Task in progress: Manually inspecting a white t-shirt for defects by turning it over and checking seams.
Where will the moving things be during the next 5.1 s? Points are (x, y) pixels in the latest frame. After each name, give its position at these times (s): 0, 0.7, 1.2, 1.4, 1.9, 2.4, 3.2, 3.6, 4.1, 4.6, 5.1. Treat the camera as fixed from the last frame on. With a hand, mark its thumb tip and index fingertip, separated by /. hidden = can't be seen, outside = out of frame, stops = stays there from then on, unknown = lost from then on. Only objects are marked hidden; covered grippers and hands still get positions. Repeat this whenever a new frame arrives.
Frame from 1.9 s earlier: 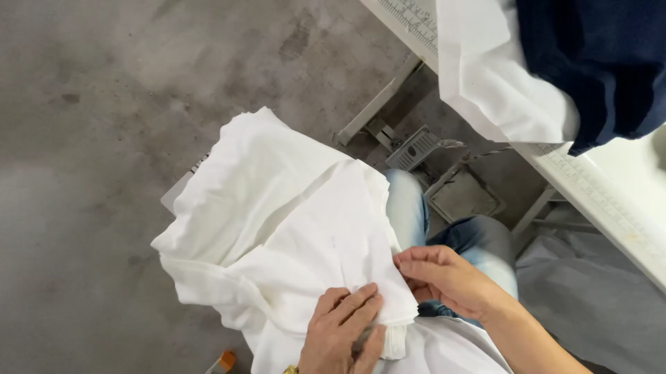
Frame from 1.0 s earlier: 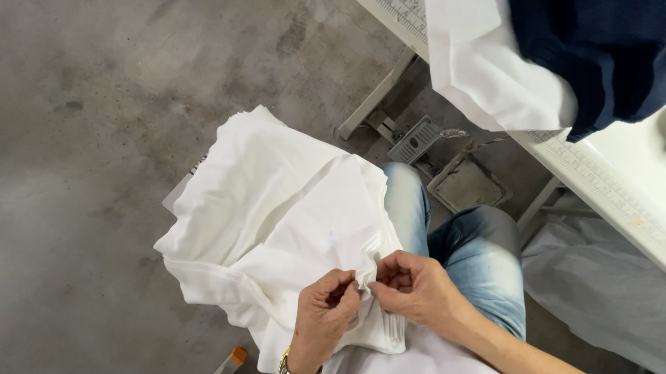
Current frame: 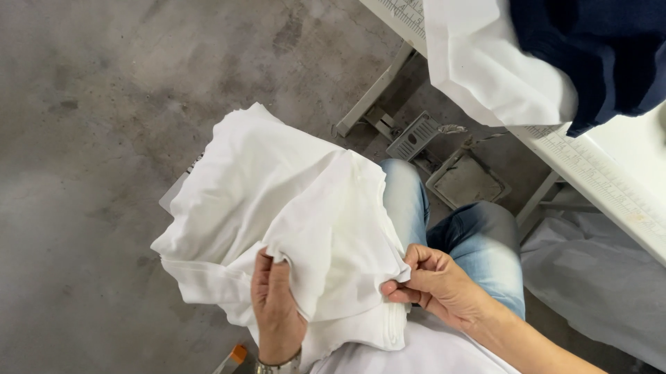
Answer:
white t-shirt fabric panels: (291, 223) (288, 221) (286, 218) (288, 217) (284, 214) (280, 211) (283, 209) (283, 204) (289, 200) (297, 212) (295, 214)
left hand: (280, 259)/(283, 241) (270, 254)/(273, 242) (333, 290)/(352, 274) (365, 286)/(362, 275) (280, 259)/(280, 252) (284, 257)/(283, 249) (269, 271)/(276, 263) (261, 257)/(270, 260) (260, 232)/(259, 220) (346, 271)/(348, 261) (364, 287)/(370, 268)
right hand: (396, 277)/(409, 275) (393, 277)/(391, 275) (385, 278)/(388, 274) (379, 278)/(374, 276) (400, 278)/(396, 271) (384, 265)/(390, 244) (386, 280)/(350, 250) (396, 276)/(356, 246) (386, 232)/(373, 231) (381, 248)/(367, 255) (379, 259)/(389, 267)

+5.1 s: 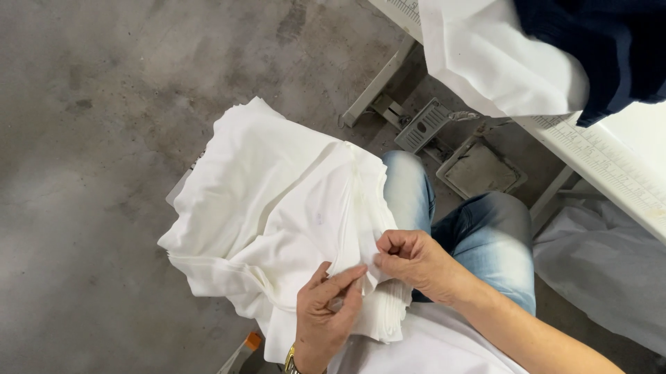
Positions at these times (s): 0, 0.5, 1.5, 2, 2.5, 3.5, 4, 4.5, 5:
white t-shirt fabric panels: (287, 213) (286, 215) (281, 210) (280, 204) (279, 198) (281, 204) (278, 204) (281, 206) (283, 204)
left hand: (358, 286)/(364, 267) (274, 260)/(269, 239) (268, 260)/(264, 250) (291, 273)/(280, 262) (309, 287)/(306, 280) (285, 265)/(284, 260) (268, 263)/(268, 247) (301, 271)/(299, 257) (290, 274)/(293, 262)
right hand: (374, 257)/(384, 266) (391, 268)/(377, 221) (381, 273)/(379, 270) (339, 276)/(326, 265) (321, 281)/(317, 270) (380, 256)/(384, 247) (383, 253)/(395, 246) (336, 278)/(330, 253) (337, 280)/(339, 281)

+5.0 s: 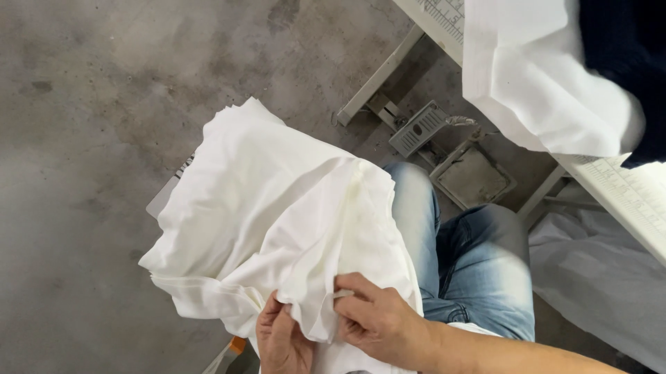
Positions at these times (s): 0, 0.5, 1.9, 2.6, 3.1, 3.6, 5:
left hand: (289, 303)/(292, 288) (268, 302)/(272, 281) (351, 320)/(350, 310) (248, 302)/(249, 275) (233, 307)/(237, 276) (246, 303)/(245, 281) (345, 304)/(348, 296)
right hand: (345, 315)/(349, 320) (400, 302)/(370, 295) (403, 286)/(400, 274) (419, 288)/(403, 261) (422, 304)/(369, 280) (381, 306)/(361, 304) (415, 298)/(409, 292)

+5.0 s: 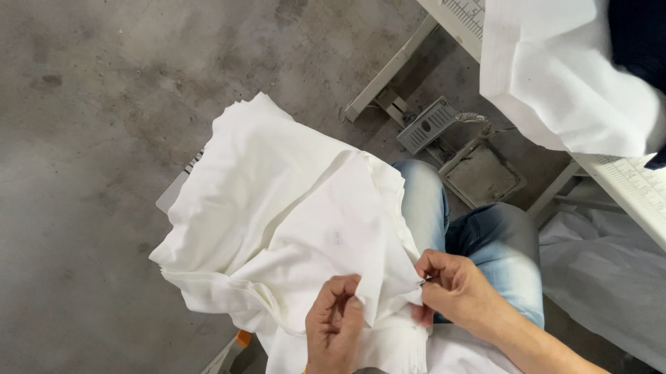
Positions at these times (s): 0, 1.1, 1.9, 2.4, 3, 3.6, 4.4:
white t-shirt fabric panels: (291, 223) (280, 203) (271, 206) (265, 198) (268, 201) stops
left hand: (355, 302)/(358, 294) (224, 157)/(217, 152) (314, 283)/(314, 272) (318, 228)/(311, 206) (355, 264)/(318, 236) (313, 255)/(302, 283) (212, 194)/(217, 187)
right hand: (425, 296)/(419, 291) (316, 188)/(297, 200) (327, 227)/(316, 213) (330, 237)/(320, 226) (327, 231)/(321, 227) (314, 239)/(322, 239) (326, 239)/(322, 235)

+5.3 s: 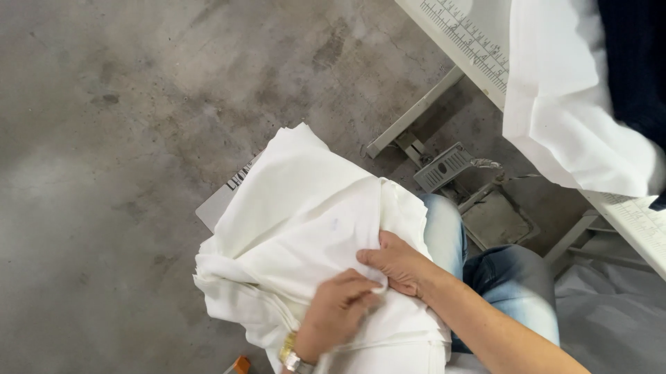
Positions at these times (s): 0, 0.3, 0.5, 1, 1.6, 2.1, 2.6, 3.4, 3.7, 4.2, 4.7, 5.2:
left hand: (379, 298)/(384, 287) (262, 159)/(243, 146) (258, 166)/(259, 168) (278, 161)/(273, 157) (315, 241)/(311, 234) (328, 295)/(349, 271) (342, 297)/(353, 263) (342, 280)/(336, 264) (353, 280)/(339, 264) (347, 275)/(340, 275) (328, 256)/(315, 277) (272, 188)/(271, 190)
right hand: (357, 253)/(364, 250) (365, 257)/(364, 244) (362, 259)/(359, 242) (363, 257)/(363, 249) (366, 246)/(364, 208) (347, 230)/(371, 247) (347, 253)/(340, 250) (362, 247)/(354, 245) (347, 253)/(338, 251) (353, 258)/(347, 261) (358, 259)/(346, 261) (352, 268)/(349, 265)

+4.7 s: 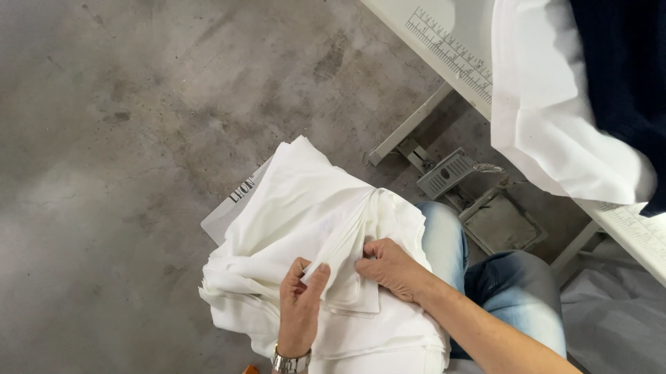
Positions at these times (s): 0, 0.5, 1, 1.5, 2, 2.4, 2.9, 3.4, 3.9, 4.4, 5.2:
white t-shirt fabric panels: (306, 231) (313, 228) (311, 230) (306, 241) (301, 249) (298, 245) (298, 243) (299, 241) (300, 240) (298, 236) (302, 232)
left hand: (326, 265)/(313, 286) (270, 199)/(269, 201) (280, 199)/(274, 198) (285, 210)/(280, 204) (285, 213)/(274, 231) (295, 241)/(299, 250) (349, 283)/(355, 286) (343, 281)/(349, 285) (253, 209)/(253, 201) (253, 203)/(270, 203) (360, 290)/(340, 270)
right hand: (356, 267)/(344, 269) (350, 276)/(347, 273) (366, 285)/(350, 287) (366, 290)/(358, 297) (370, 291)/(370, 295) (364, 290)/(356, 297) (351, 272)/(356, 281) (353, 284)/(342, 289) (361, 290)/(362, 301) (358, 292)/(352, 302) (347, 285)/(345, 296)

